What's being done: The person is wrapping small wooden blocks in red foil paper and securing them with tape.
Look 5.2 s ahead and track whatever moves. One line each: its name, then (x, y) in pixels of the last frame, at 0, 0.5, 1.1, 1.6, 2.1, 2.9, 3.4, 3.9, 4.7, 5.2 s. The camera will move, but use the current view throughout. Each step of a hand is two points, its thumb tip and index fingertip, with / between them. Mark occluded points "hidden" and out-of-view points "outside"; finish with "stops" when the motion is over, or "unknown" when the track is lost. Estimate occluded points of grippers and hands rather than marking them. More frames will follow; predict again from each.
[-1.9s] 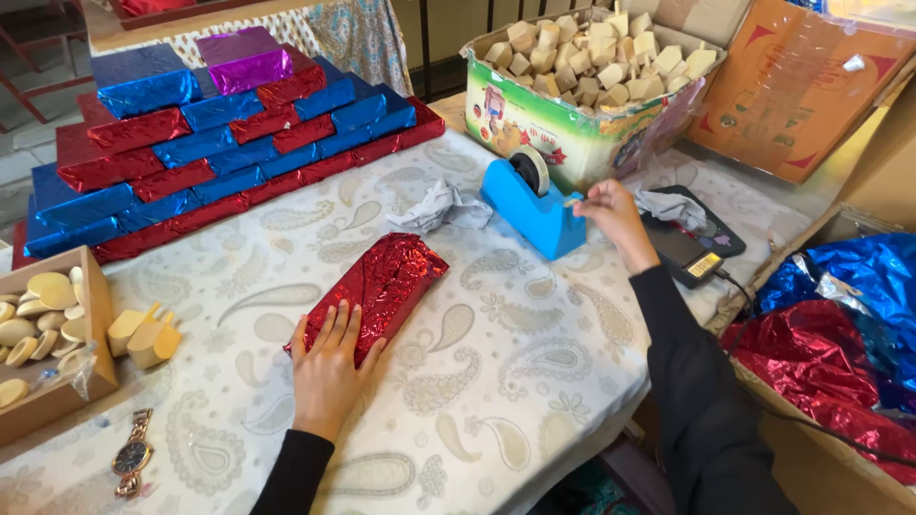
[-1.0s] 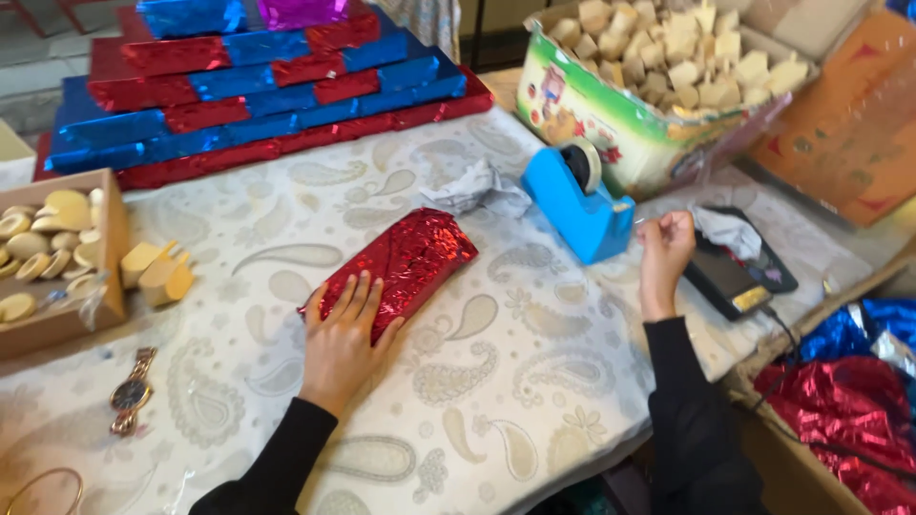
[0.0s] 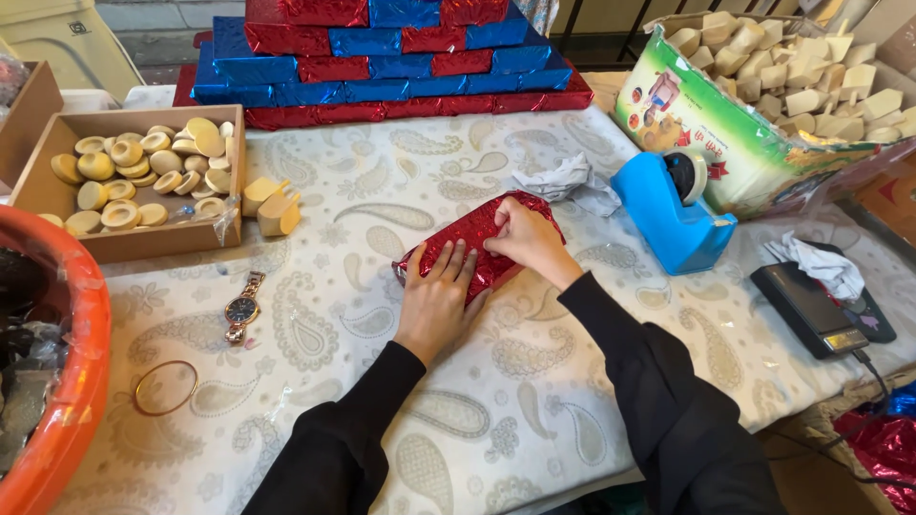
left hand: (486, 289)/(470, 249) (489, 290)/(472, 248) (488, 293)/(472, 252) (490, 293)/(475, 253) (487, 294)/(472, 254) (486, 293)/(472, 252) (434, 309)/(428, 268) (443, 305)/(444, 284) (457, 313)/(436, 256) (452, 310)/(442, 281)
right hand: (488, 242)/(503, 222) (500, 257)/(519, 248) (521, 253)/(496, 243) (738, 174)/(742, 168) (714, 203)/(712, 201) (721, 250)/(743, 246) (652, 233)/(666, 233) (459, 266)/(472, 257) (466, 258)/(479, 250) (461, 263)/(476, 251)

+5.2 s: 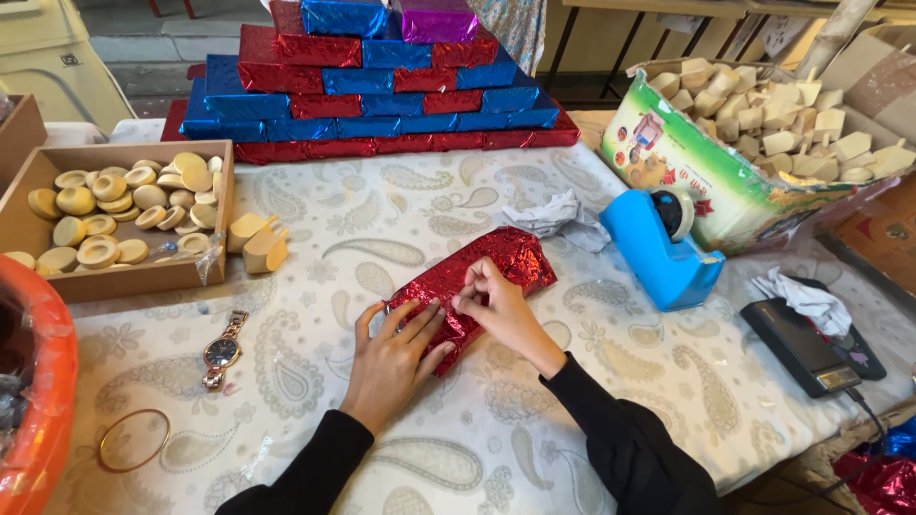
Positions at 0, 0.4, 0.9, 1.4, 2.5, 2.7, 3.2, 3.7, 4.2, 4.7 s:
block wrapped in red foil: (461, 289) (461, 289) (461, 289) (461, 289) (461, 289) (468, 292) (470, 317) (482, 333) (490, 334) (490, 334)
left hand: (448, 347)/(437, 316) (450, 344)/(440, 311) (450, 344)/(442, 313) (450, 345)/(443, 312) (493, 296)/(496, 270) (508, 265)/(504, 262) (506, 288)/(519, 265) (516, 299)/(517, 273) stops
right hand: (456, 297)/(472, 286) (452, 304)/(469, 292) (459, 308)/(484, 304) (502, 312)/(477, 307) (596, 221)/(643, 197) (594, 223)/(637, 203) (590, 226)/(632, 205) (705, 201)/(732, 192) (705, 243)/(698, 251) (706, 240)/(702, 240)

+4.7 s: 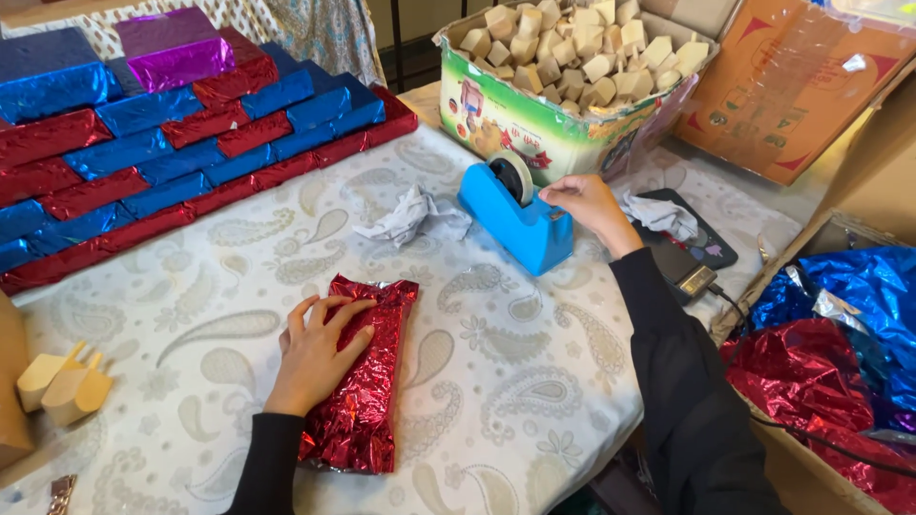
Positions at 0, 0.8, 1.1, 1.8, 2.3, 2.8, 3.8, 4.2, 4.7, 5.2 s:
block wrapped in red foil: (361, 376) (361, 376) (361, 376) (361, 376) (361, 376) (361, 376) (361, 376) (363, 373) (353, 355) (353, 347)
left hand: (371, 334)/(369, 305) (370, 332)/(369, 303) (371, 330)/(371, 302) (370, 329)/(370, 301) (379, 333)/(367, 300) (381, 332)/(365, 284) (381, 333)/(354, 286) (378, 326)/(350, 290) (302, 292)/(286, 282) (290, 306)/(271, 298)
right hand: (545, 196)/(544, 195) (564, 201)/(589, 186) (566, 218)/(589, 210) (521, 231)/(536, 215) (372, 305)/(379, 282) (370, 309)/(373, 283) (382, 314)/(410, 296) (391, 304)/(417, 294) (384, 319)/(404, 315) (387, 318)/(388, 294)

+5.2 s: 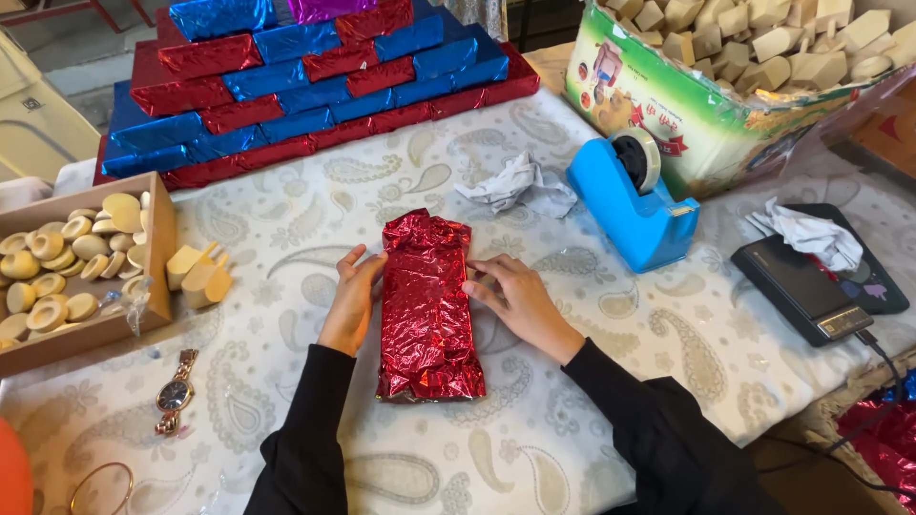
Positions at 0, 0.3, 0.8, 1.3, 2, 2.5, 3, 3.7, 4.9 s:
block wrapped in red foil: (426, 309) (426, 306) (416, 270) (413, 258) (412, 263) (409, 267) stops
left hand: (378, 258)/(363, 246) (377, 253)/(363, 242) (372, 252)/(332, 205) (320, 234)/(300, 211) (361, 240)/(358, 225) (357, 249)/(356, 243) (365, 249)/(370, 242) (381, 250)/(371, 242) (386, 249)/(375, 238)
right hand: (465, 289)/(470, 266) (462, 288)/(468, 262) (461, 256)/(468, 200) (454, 253)/(452, 188) (450, 255)/(453, 199) (450, 253)/(452, 221) (448, 250)/(436, 220) (435, 266)/(430, 231) (432, 280)/(426, 229)

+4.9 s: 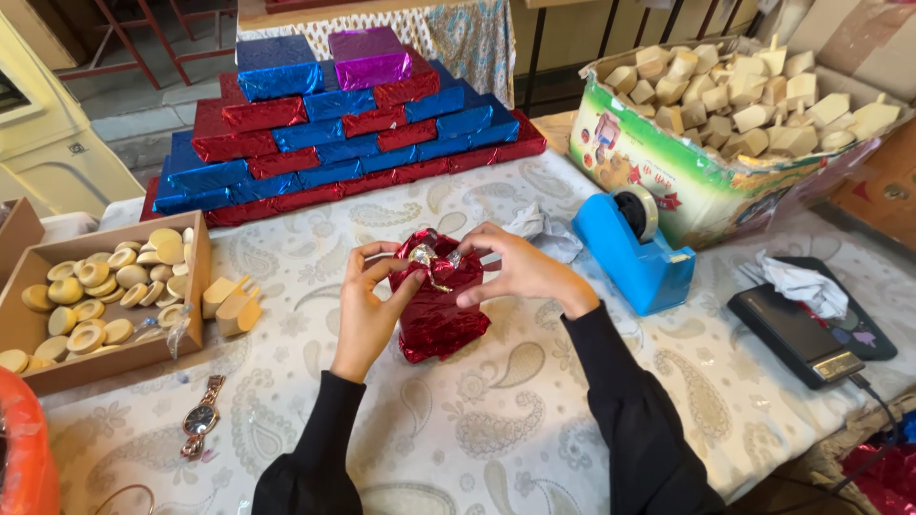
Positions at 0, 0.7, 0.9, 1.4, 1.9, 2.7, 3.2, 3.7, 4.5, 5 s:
left hand: (420, 277)/(410, 267) (404, 281)/(399, 267) (415, 287)/(411, 273) (421, 278)/(387, 238) (426, 285)/(413, 239) (427, 269)/(420, 253) (421, 274)/(412, 255) (431, 283)/(428, 259) (415, 282)/(436, 261) (430, 276)/(432, 251)
right hand: (463, 305)/(457, 260) (459, 284)/(458, 259) (456, 284)/(455, 265) (456, 284)/(458, 260) (459, 280)/(453, 251) (457, 272)/(456, 265) (446, 284)/(444, 270) (451, 270)/(458, 264) (465, 271)/(469, 272) (457, 266)/(447, 257)

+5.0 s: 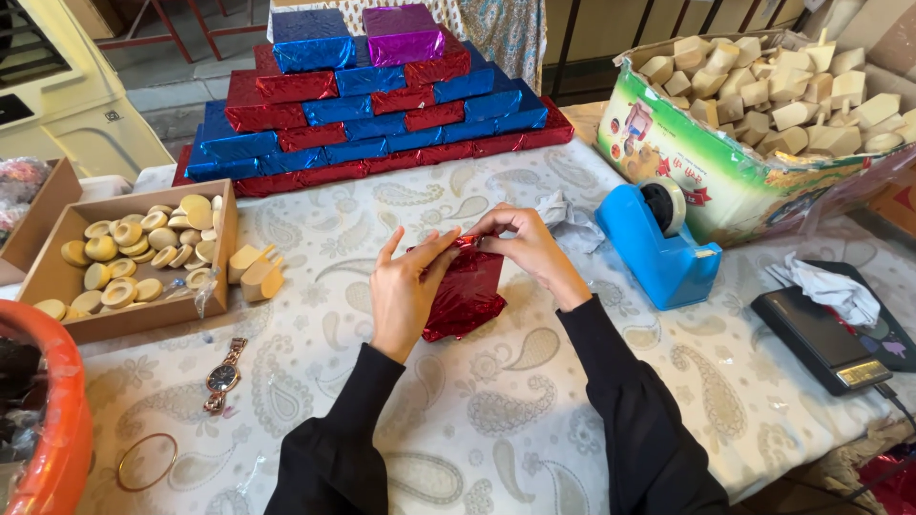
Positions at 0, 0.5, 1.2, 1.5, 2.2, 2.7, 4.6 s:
left hand: (452, 253)/(456, 229) (452, 251)/(402, 185) (449, 257)/(449, 240) (454, 244)/(449, 240) (427, 258)/(442, 240) (432, 267)/(441, 238) unknown

